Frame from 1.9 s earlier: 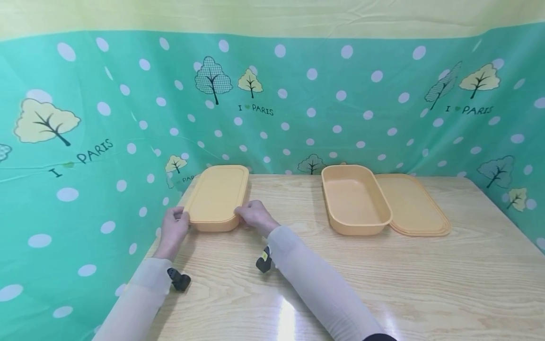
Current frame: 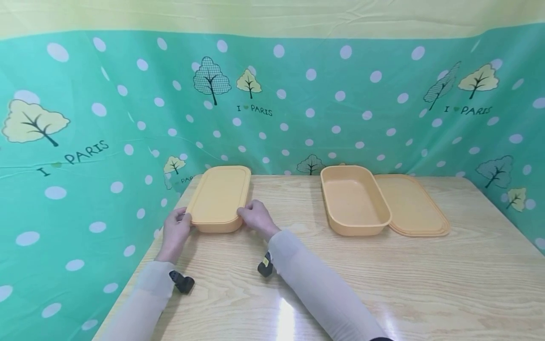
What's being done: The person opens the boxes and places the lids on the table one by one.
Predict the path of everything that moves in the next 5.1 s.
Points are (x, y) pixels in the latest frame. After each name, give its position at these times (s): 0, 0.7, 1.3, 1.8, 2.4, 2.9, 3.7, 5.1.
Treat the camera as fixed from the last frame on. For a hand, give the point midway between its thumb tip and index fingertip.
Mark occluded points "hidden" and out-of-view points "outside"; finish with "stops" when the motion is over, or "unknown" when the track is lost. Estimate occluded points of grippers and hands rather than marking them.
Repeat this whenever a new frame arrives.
orange plastic box: (217, 226) (218, 227) (219, 227) (222, 227) (227, 227) (230, 227) (237, 227) (246, 226)
orange plastic lid: (219, 194) (219, 195) (222, 195) (225, 194) (229, 195) (233, 195) (240, 195) (249, 194)
left hand: (181, 213) (181, 214) (183, 214) (188, 214) (192, 213) (195, 213) (203, 213) (213, 212)
right hand: (238, 214) (237, 207) (238, 208) (244, 207) (248, 207) (252, 207) (259, 206) (269, 205)

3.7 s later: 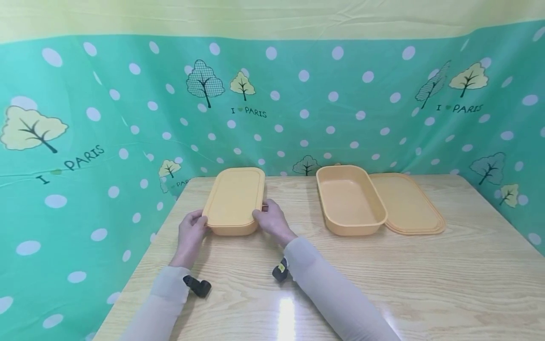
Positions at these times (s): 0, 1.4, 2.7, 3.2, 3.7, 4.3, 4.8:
orange plastic box: (232, 229) (242, 228) (252, 228) (256, 228) (259, 227) (265, 227) (269, 227)
orange plastic lid: (235, 197) (244, 196) (253, 195) (257, 195) (260, 194) (266, 194) (270, 194)
left hand: (198, 216) (209, 214) (219, 213) (223, 213) (227, 212) (233, 212) (237, 212)
right hand: (255, 208) (265, 206) (275, 205) (277, 205) (281, 205) (288, 204) (292, 204)

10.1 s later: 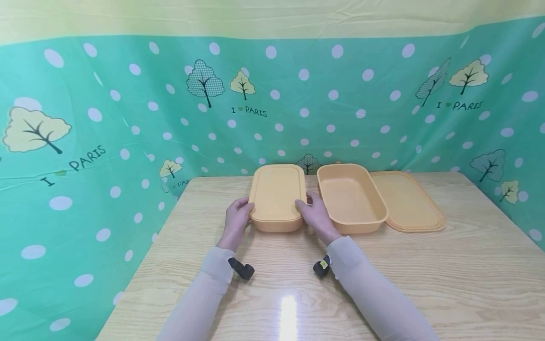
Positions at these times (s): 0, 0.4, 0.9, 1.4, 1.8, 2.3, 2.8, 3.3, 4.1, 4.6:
left hand: (248, 201) (247, 202) (247, 202) (248, 201) (248, 201) (247, 201) (249, 200) (263, 202) (279, 218) (279, 221)

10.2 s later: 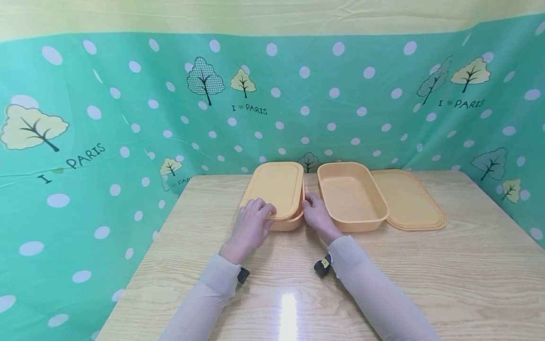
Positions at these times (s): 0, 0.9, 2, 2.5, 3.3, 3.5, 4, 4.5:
orange plastic box: (283, 224) (284, 222) (285, 218) (286, 213) (284, 207) (284, 205) (282, 200) (280, 198)
orange plastic lid: (273, 190) (273, 188) (274, 185) (274, 182) (272, 177) (271, 176) (268, 172) (265, 169)
left hand: (270, 219) (270, 218) (269, 214) (268, 213) (264, 208) (263, 206) (259, 203) (255, 199)

